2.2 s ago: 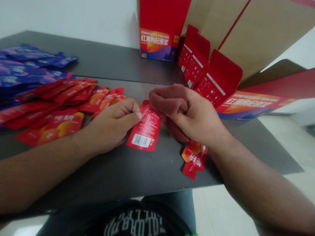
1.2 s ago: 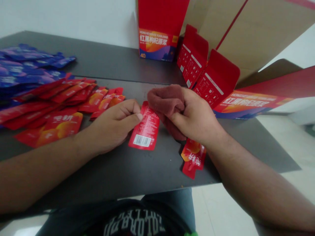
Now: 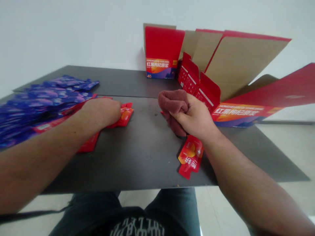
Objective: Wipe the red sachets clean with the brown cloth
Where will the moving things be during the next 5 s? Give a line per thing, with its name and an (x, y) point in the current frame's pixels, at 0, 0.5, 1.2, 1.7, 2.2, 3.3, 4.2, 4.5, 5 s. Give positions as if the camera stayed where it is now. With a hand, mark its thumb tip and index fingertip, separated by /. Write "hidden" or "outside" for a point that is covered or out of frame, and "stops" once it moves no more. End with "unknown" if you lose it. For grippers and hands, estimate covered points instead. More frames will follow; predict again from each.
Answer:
brown cloth: (173, 108) (190, 92) (183, 96) (180, 120) (162, 137) hidden (147, 141) (146, 136) (146, 150)
red sachet: (112, 108) (108, 116) stops
red sachet: (191, 155) (194, 156) (189, 150) (156, 137) (146, 129) (149, 129) (148, 121) (147, 119) (147, 124)
left hand: (126, 113)/(115, 113) (190, 164)/(183, 152) (176, 156)/(187, 142) (148, 133)/(152, 125) (150, 121)/(144, 117) (146, 121)/(143, 122) (149, 124)/(141, 125) (151, 121)/(142, 123) (149, 122)/(141, 123)
right hand: (171, 108)/(170, 101) (185, 93)/(186, 81) (179, 97)/(180, 87) (170, 119)/(165, 111) (155, 139)/(152, 129) unknown

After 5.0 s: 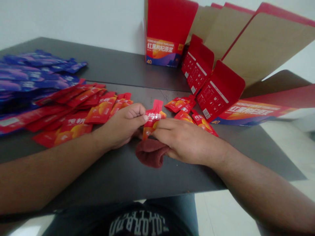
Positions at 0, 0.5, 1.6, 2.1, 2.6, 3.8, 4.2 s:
brown cloth: (152, 152) (155, 140) (158, 128) (153, 135) (164, 114) (159, 121) (158, 122)
red sachet: (153, 121) (153, 120) hidden (152, 123) (153, 133) (152, 135) (152, 136)
right hand: (162, 139)/(154, 137) (165, 135)/(159, 133) (168, 129)/(161, 125) (165, 132)/(161, 130) (169, 120)/(169, 117) (166, 127)/(163, 124) (165, 128)/(161, 125)

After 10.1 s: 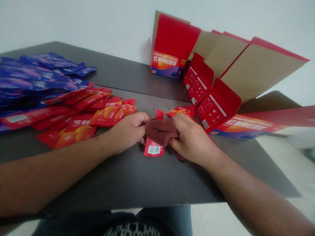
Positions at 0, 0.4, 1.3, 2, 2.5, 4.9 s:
brown cloth: hidden (165, 126) (167, 124) (157, 146) (161, 135) hidden
red sachet: (155, 142) (155, 140) (154, 140) (156, 128) (153, 141) (152, 142)

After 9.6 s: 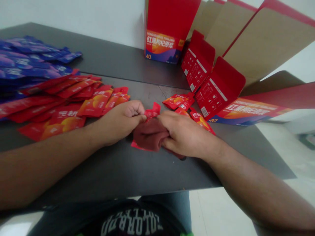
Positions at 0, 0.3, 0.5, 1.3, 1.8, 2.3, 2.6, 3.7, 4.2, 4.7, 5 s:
brown cloth: (150, 134) (149, 137) (148, 140) (160, 134) (157, 134) (148, 147) (147, 148) (159, 145) (166, 125) (171, 109) (154, 140)
red sachet: (150, 117) (147, 131) (151, 116) (95, 80) (96, 107) (96, 101) (96, 98) stops
red sachet: (174, 102) (174, 102) (174, 102) (174, 102) (174, 102) (174, 102) (180, 98) (149, 116) (152, 126) (153, 127) (153, 116)
left hand: (146, 119)/(141, 121) (147, 118)/(141, 120) (147, 118)/(142, 120) (88, 78)/(85, 78) (115, 89)/(108, 90) (172, 98)/(167, 94) (178, 106)/(172, 92) (144, 111)/(139, 117) (148, 115)/(144, 120) (149, 119)/(144, 119) (149, 117)/(142, 117)

